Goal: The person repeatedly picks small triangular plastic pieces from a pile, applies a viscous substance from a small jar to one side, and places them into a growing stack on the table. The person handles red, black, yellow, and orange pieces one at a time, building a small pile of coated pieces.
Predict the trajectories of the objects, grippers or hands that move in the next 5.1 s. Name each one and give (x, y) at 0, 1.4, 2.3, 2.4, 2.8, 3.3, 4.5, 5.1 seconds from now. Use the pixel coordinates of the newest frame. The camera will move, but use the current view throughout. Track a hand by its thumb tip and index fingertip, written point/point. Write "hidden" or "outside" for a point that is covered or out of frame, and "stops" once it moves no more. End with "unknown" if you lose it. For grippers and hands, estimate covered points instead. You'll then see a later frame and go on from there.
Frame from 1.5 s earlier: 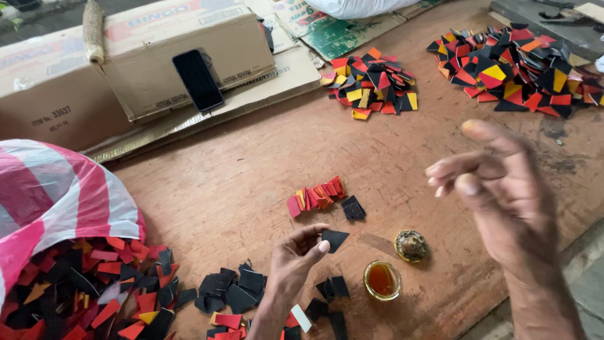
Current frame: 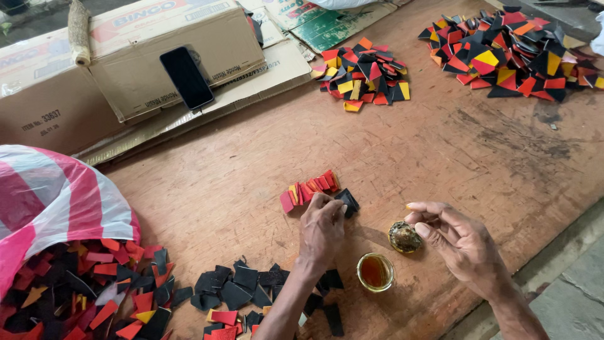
black angular plastic piece: (334, 279) (329, 283) (320, 273) (325, 274) (331, 276) (331, 271) (340, 201) (340, 201)
left hand: (344, 207)/(342, 205) (337, 294)/(328, 271) (317, 271)/(314, 264) (318, 270)/(318, 260) (323, 274)/(330, 256) (327, 273)/(326, 259) (308, 222)/(312, 213) (273, 279)/(267, 274)
right hand: (421, 230)/(413, 208) (395, 307)/(376, 267) (397, 307)/(398, 272) (383, 325)/(372, 276) (353, 333)/(334, 291) outside/(338, 300) (420, 282)/(417, 229) (390, 309)/(378, 269)

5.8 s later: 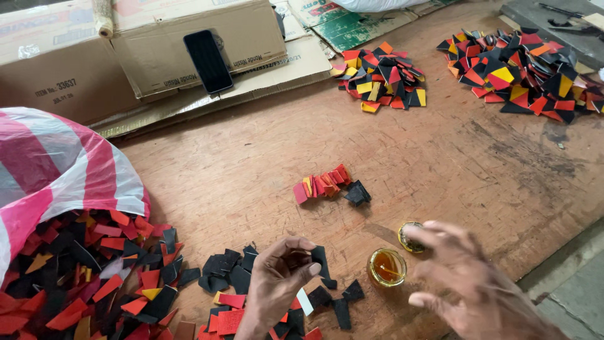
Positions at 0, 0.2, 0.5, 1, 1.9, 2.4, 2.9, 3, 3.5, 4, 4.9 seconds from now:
black tapered plastic piece: (320, 261) (331, 265) (351, 278) (344, 266) (358, 189) (355, 196) stops
narrow black plastic piece: hidden hidden hidden hidden hidden hidden (285, 255) (287, 255) (317, 265) (331, 264) (345, 267)
left hand: (318, 266)/(313, 247) (326, 265)/(325, 246) (344, 271)/(342, 254) (337, 265)/(336, 246) (356, 203)/(359, 196) (327, 211)/(332, 206) (285, 261)/(282, 253) (293, 261)/(295, 252) (313, 263)/(308, 251) (327, 261)/(321, 254) (337, 270)/(339, 259)
right hand: (411, 301)/(408, 270) (410, 312)/(404, 261) (369, 330)/(363, 266) outside/(347, 318) (433, 265)/(448, 207) (437, 278)/(443, 222) (409, 308)/(395, 264) (402, 304)/(389, 265) (412, 311)/(403, 279) (411, 308)/(412, 257) (365, 334)/(355, 298)

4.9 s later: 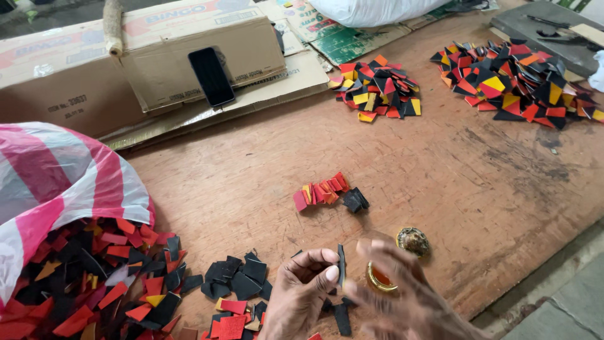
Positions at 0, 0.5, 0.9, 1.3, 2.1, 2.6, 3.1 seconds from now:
narrow black plastic piece: (341, 265) (347, 274) (332, 236) (352, 197) stops
left hand: (333, 268)/(335, 258) (339, 274)/(337, 263) (335, 242)/(332, 231) (346, 203)/(351, 198) (285, 237)/(290, 228) (301, 264)/(299, 250) (307, 263)/(307, 251)
right hand: (360, 330)/(348, 292) (370, 291)/(366, 239) (393, 316)/(381, 291) (424, 285)/(415, 257) (397, 301)/(386, 262) (389, 297)/(382, 269) (411, 311)/(399, 280)

